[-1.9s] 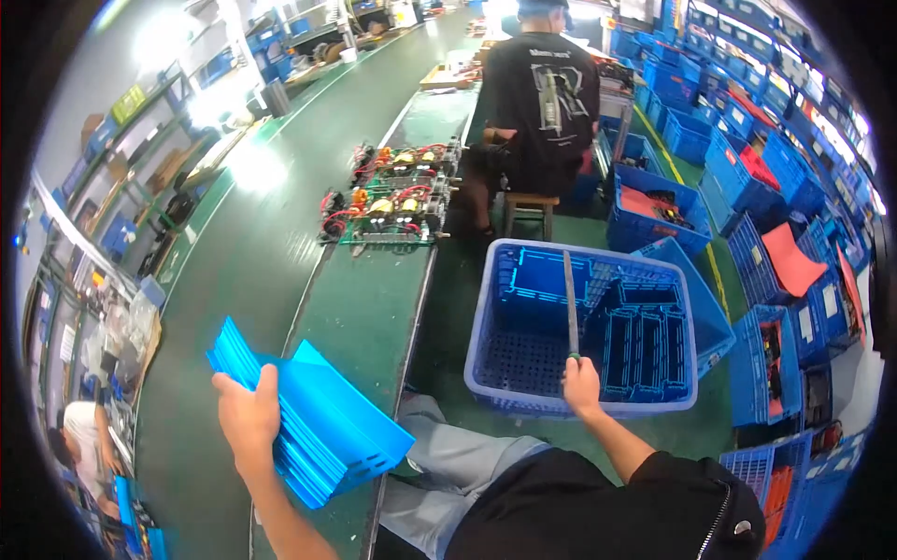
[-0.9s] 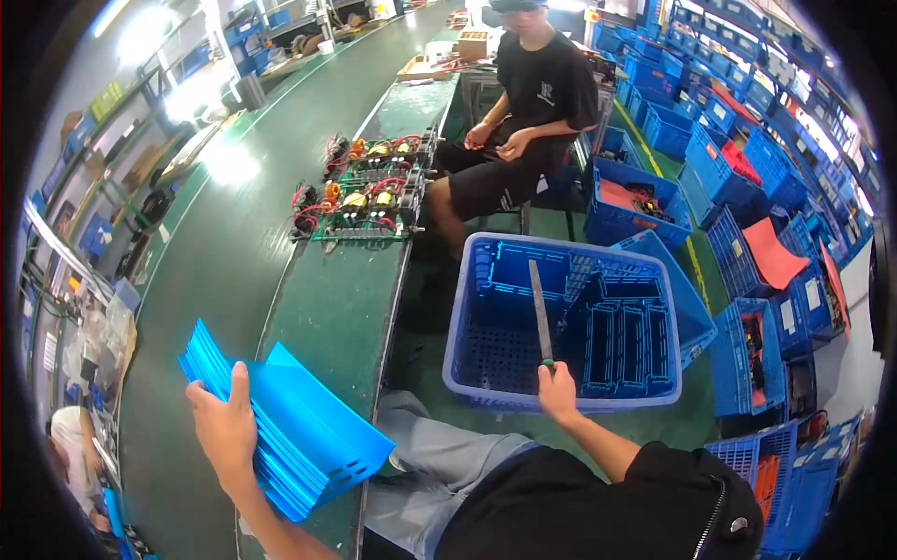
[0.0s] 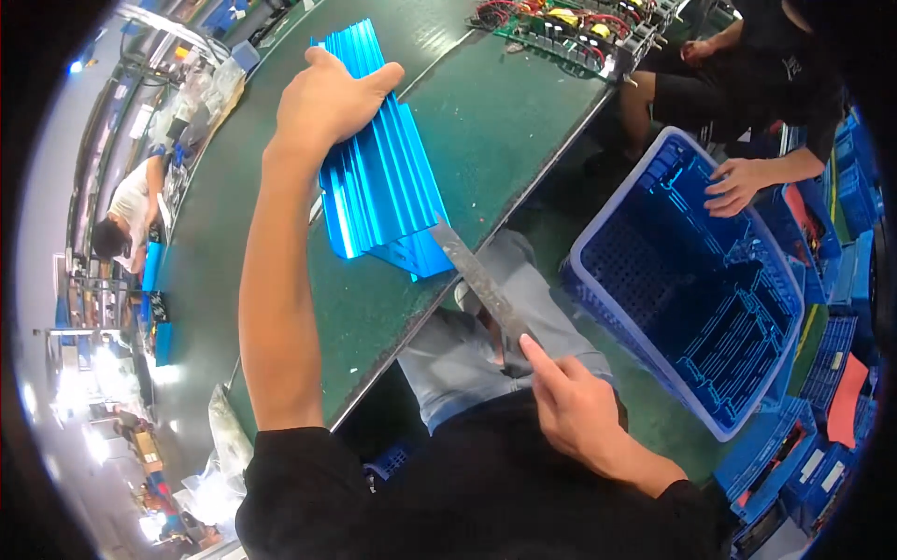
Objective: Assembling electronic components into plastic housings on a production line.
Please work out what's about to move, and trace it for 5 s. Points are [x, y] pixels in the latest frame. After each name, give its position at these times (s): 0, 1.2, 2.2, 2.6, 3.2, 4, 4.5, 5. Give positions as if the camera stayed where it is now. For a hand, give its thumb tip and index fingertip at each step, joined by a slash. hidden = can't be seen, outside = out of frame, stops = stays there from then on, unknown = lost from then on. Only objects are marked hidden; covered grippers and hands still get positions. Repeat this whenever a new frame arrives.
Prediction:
blue ribbed housing: [378, 168] [345, 184] [352, 181] [354, 175] [353, 182] [195, 414] [208, 445] [209, 460]
metal file with green handle: [484, 287] [460, 244] [465, 235] [452, 209] [496, 151] [449, 161] [431, 165] [438, 169]
left hand: [400, 68]/[313, 67] [373, 72]/[295, 67] [381, 70]/[293, 70] [382, 71]/[296, 65] [347, 103]/[276, 84] [195, 439]/[188, 451] [230, 473]/[222, 491] [240, 477]/[235, 482]
right hand: [544, 384]/[530, 343] [488, 348]/[480, 294] [491, 337]/[482, 285] [472, 298]/[465, 248] [519, 215]/[520, 178] [512, 194]/[512, 154] [511, 192]/[514, 160] [486, 205]/[515, 160]

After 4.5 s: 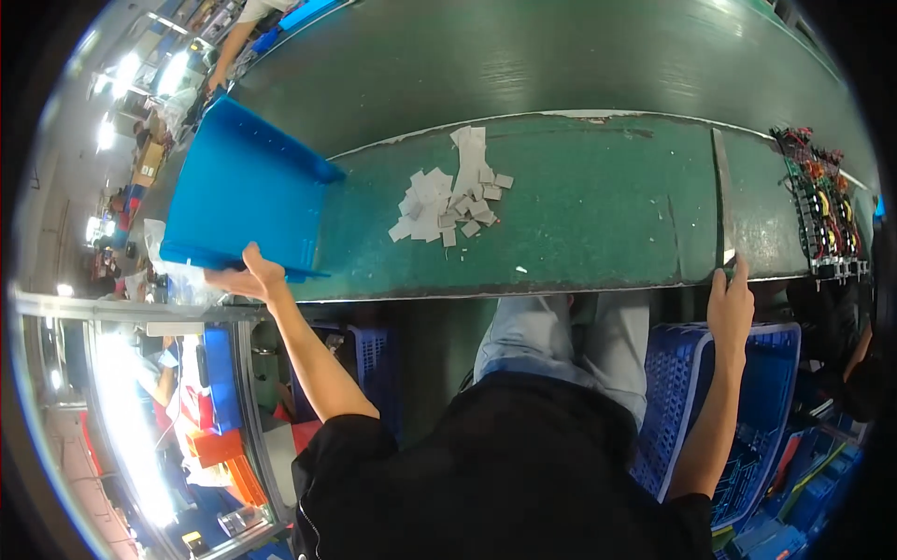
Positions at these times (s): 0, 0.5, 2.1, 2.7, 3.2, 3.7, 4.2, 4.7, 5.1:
blue ribbed housing: [249, 196] [226, 209] [279, 194] stops
blue ribbed housing: hidden hidden [825, 407] [657, 175] [667, 154] [644, 123] [631, 116] [628, 114] [635, 111]
metal file with green handle: [725, 207] [735, 220] [735, 220] [735, 220] [732, 222] [682, 284] [686, 275] [695, 268] [707, 200]
left hand: [245, 243]/[215, 252] [239, 250]/[228, 250] [692, 401]/[707, 375] [657, 103]/[597, 74] [719, 122]/[650, 79] [715, 88]/[642, 46] [711, 81]/[643, 34] [704, 79]/[633, 34] [714, 82]/[651, 37]
right hand: [727, 271]/[741, 254] [712, 262]/[743, 255] [814, 499]/[804, 500] [677, 328]/[675, 336] [709, 297]/[728, 270] [630, 381]/[655, 336] [629, 368]/[655, 316] [631, 356]/[660, 305] [656, 254]/[674, 218]

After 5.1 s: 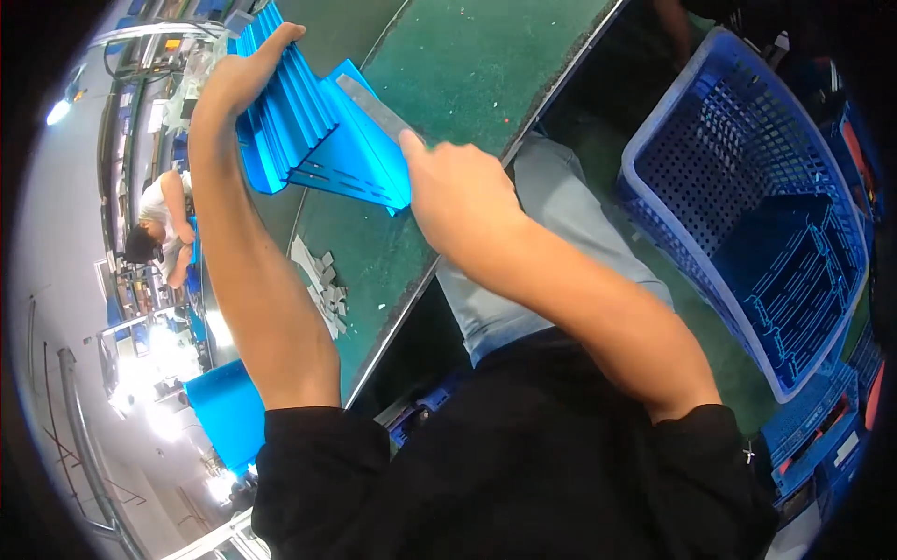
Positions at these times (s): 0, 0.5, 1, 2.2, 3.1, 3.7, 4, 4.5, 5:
blue ribbed housing: [315, 126] [312, 128] [308, 131] [290, 143] [335, 152] [350, 142] [339, 162] [347, 136] [356, 148]
metal file with green handle: [385, 118] [384, 112] [410, 162] [467, 29] [467, 29] [485, 28] [622, 84] [527, 223] [476, 189]
left hand: [298, 34]/[265, 70] [291, 36]/[252, 81] [286, 39]/[244, 94] [221, 228]/[245, 185] [238, 102]/[239, 84] [263, 84]/[254, 103] [245, 98]/[254, 123] [251, 66]/[263, 94] [250, 66]/[265, 104]
right hand: [443, 192]/[426, 143] [429, 174]/[414, 133] [470, 251]/[442, 188] [411, 123]/[416, 153] [408, 151]/[426, 147] [537, 75]/[555, 55] [702, 197]/[696, 147] [667, 314]/[632, 276] [633, 279]/[555, 227]

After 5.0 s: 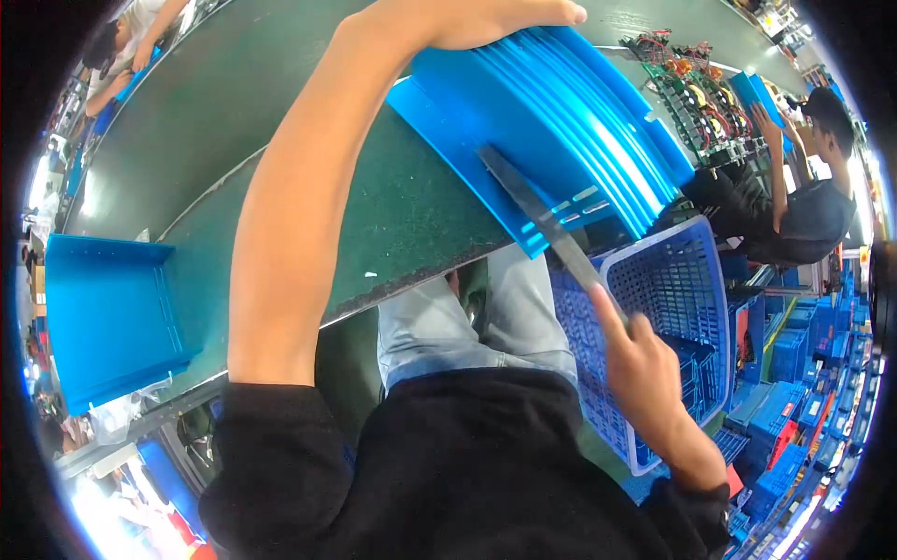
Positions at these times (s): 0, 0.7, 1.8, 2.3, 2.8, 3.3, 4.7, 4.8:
blue ribbed housing: [540, 133] [526, 133] [560, 130] [566, 131] [559, 126] [561, 123] [524, 116] [528, 110]
metal file with green handle: [549, 227] [496, 204] [566, 207] [591, 219] [562, 191] [512, 161] [572, 215] [543, 192]
left hand: [588, 11]/[494, 14] outside/[461, 3] [541, 15]/[521, 23] [544, 9]/[513, 16] [542, 10]/[521, 19] [530, 2]/[497, 11] [539, 14]/[476, 19] [566, 15]/[492, 17]
right hand: [622, 344]/[603, 289] [586, 317]/[554, 247] [659, 296]/[622, 247] [671, 317]/[640, 264] [650, 295]/[613, 237] [598, 249]/[561, 193] [649, 322]/[622, 265] [626, 287]/[594, 231]

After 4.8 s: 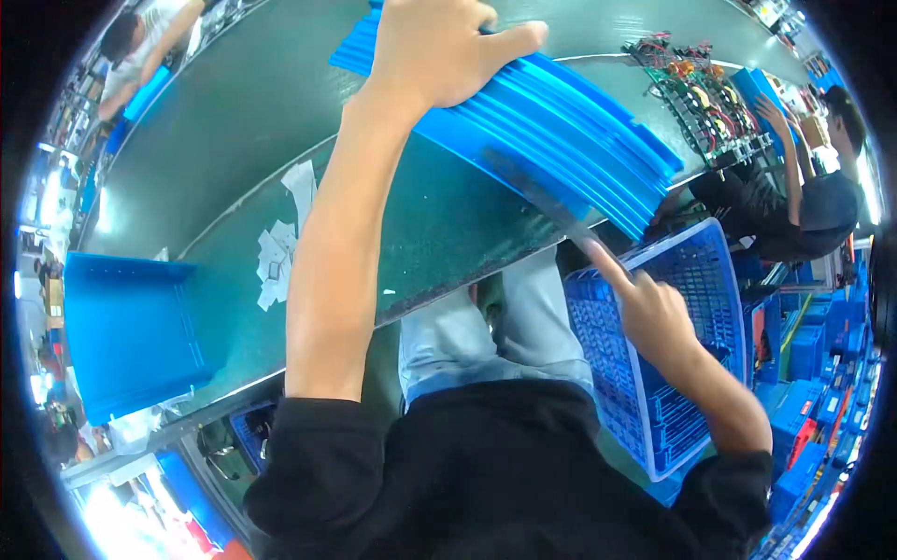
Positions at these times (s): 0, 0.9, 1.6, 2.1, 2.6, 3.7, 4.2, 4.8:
blue ribbed housing: [530, 133] [509, 128] [99, 298] [289, 558] outside outside outside [375, 549]
metal file with green handle: [552, 207] [671, 231] [578, 125] [575, 148] stops
left hand: [559, 38]/[490, 43] [514, 25]/[445, 46] [76, 316]/[82, 283] [279, 541]/[259, 522] outside outside outside [331, 524]/[345, 528]
right hand: [636, 295]/[602, 243] [683, 314]/[695, 279] [619, 167]/[619, 140] [360, 446]/[310, 439] outside [251, 537]/[251, 534] [255, 539]/[253, 535] [268, 472]/[258, 475]

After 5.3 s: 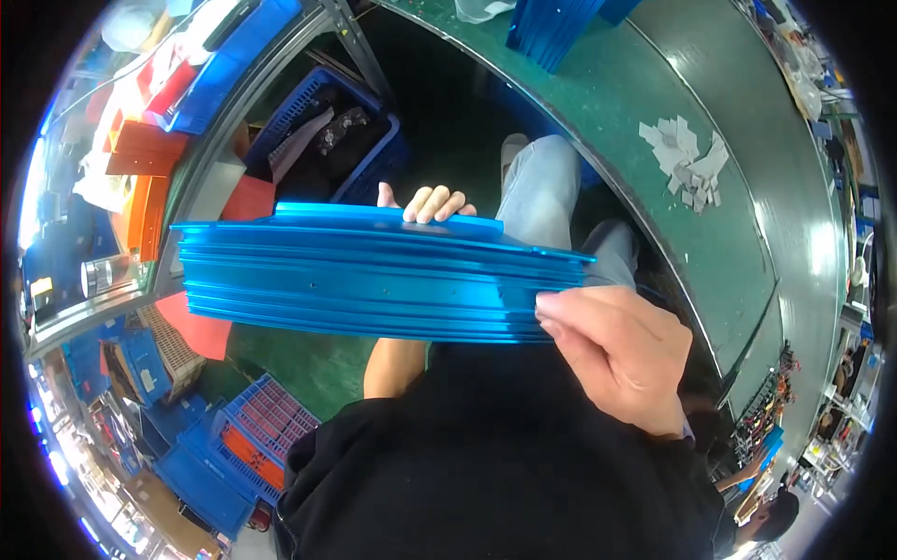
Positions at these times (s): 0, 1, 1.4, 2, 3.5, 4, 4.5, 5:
blue ribbed housing: [563, 25] [563, 25] [563, 25] [563, 25] [563, 25] [563, 25] [563, 25] outside
blue ribbed housing: [378, 273] [351, 291] [346, 292] [343, 307] [302, 365] [655, 80] [776, 80] outside
left hand: [384, 199]/[408, 223] [347, 205]/[375, 233] [330, 222]/[367, 236] [305, 246]/[339, 251] [276, 319]/[292, 313] [449, 139]/[466, 81] unknown
right hand: [558, 325]/[556, 299] [501, 274]/[497, 260] [483, 242]/[495, 235] [486, 140]/[490, 131] [245, 292]/[211, 220] [740, 190]/[762, 159] [795, 90]/[804, 140] outside/[691, 21]

